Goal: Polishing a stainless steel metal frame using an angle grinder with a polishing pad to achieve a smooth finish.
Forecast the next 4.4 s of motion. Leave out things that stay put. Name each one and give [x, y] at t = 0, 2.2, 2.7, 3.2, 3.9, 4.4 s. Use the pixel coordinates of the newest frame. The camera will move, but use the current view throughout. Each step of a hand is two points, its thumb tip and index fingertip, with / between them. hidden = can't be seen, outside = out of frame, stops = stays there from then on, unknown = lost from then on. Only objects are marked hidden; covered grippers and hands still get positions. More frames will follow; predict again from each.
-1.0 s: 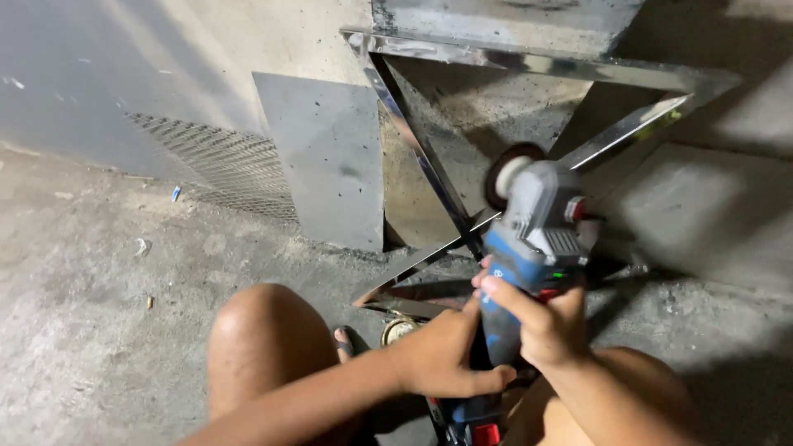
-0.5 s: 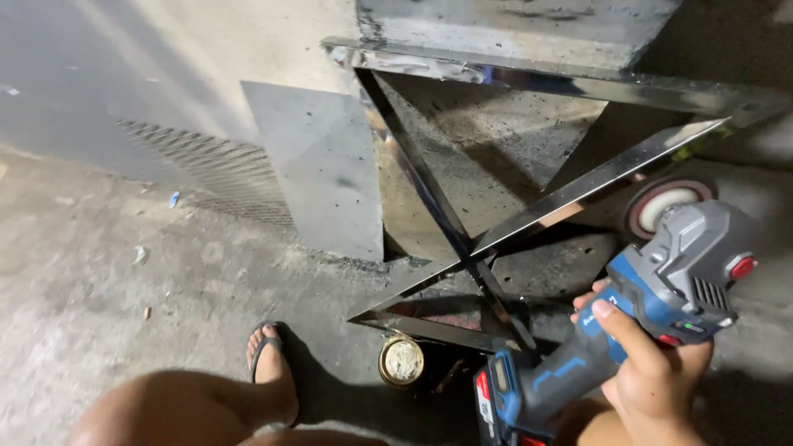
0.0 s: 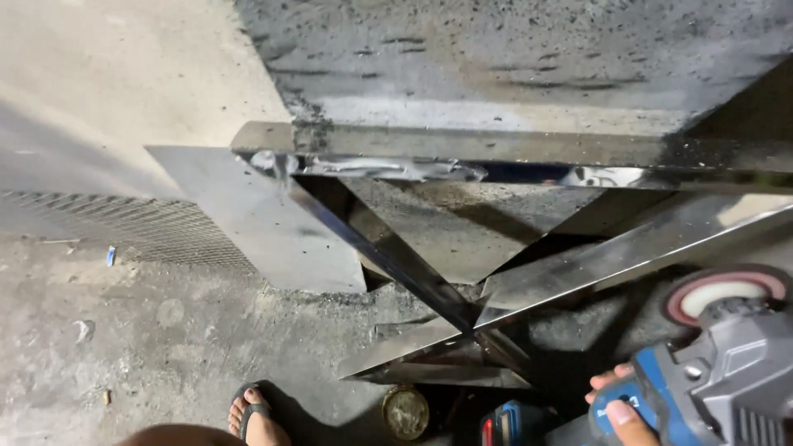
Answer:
blue and gray cordless angle grinder: [669, 399] [511, 288] [514, 277] [506, 269] [540, 283] [545, 276]
right hand: [618, 407]/[617, 380] [467, 269]/[528, 236] [473, 261]/[537, 229] [463, 255]/[527, 224] [492, 265]/[546, 234] [492, 259]/[549, 234]

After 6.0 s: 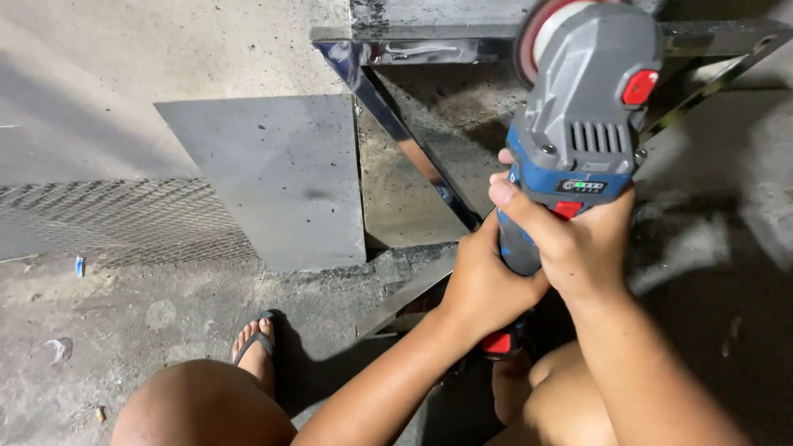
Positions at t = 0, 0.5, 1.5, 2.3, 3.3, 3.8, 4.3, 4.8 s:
blue and gray cordless angle grinder: [564, 193] [539, 192] [542, 178] [552, 173] [540, 189] [565, 181] [548, 187] [545, 180]
right hand: [507, 192]/[530, 142] [495, 194]/[517, 145] [497, 179]/[521, 148] [504, 175]/[520, 139] [498, 190]/[520, 159] [519, 182]/[540, 154] [504, 190]/[527, 154] [498, 182]/[519, 149]

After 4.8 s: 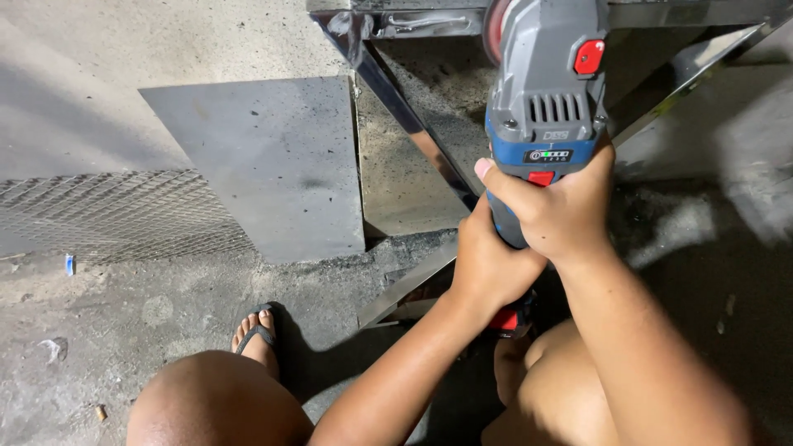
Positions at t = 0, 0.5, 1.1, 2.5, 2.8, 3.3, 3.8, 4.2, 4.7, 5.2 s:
blue and gray cordless angle grinder: [540, 165] [533, 172] [524, 176] [499, 159] [501, 166] [476, 172] [509, 162] [525, 153] [483, 172] [453, 182]
left hand: [547, 240]/[526, 200] [538, 249]/[520, 211] [538, 251]/[520, 213] [528, 233]/[502, 195] [521, 240]/[503, 204] [515, 236]/[492, 196] [536, 238]/[514, 203] [546, 229]/[519, 207] [520, 233]/[489, 213] [480, 247]/[460, 209]
right hand: [493, 167]/[513, 132] [490, 171]/[516, 145] [483, 179]/[511, 139] [458, 168]/[479, 134] [459, 174]/[483, 128] [435, 182]/[440, 124] [468, 172]/[496, 119] [486, 165]/[513, 134] [450, 175]/[465, 151] [402, 185]/[418, 118]

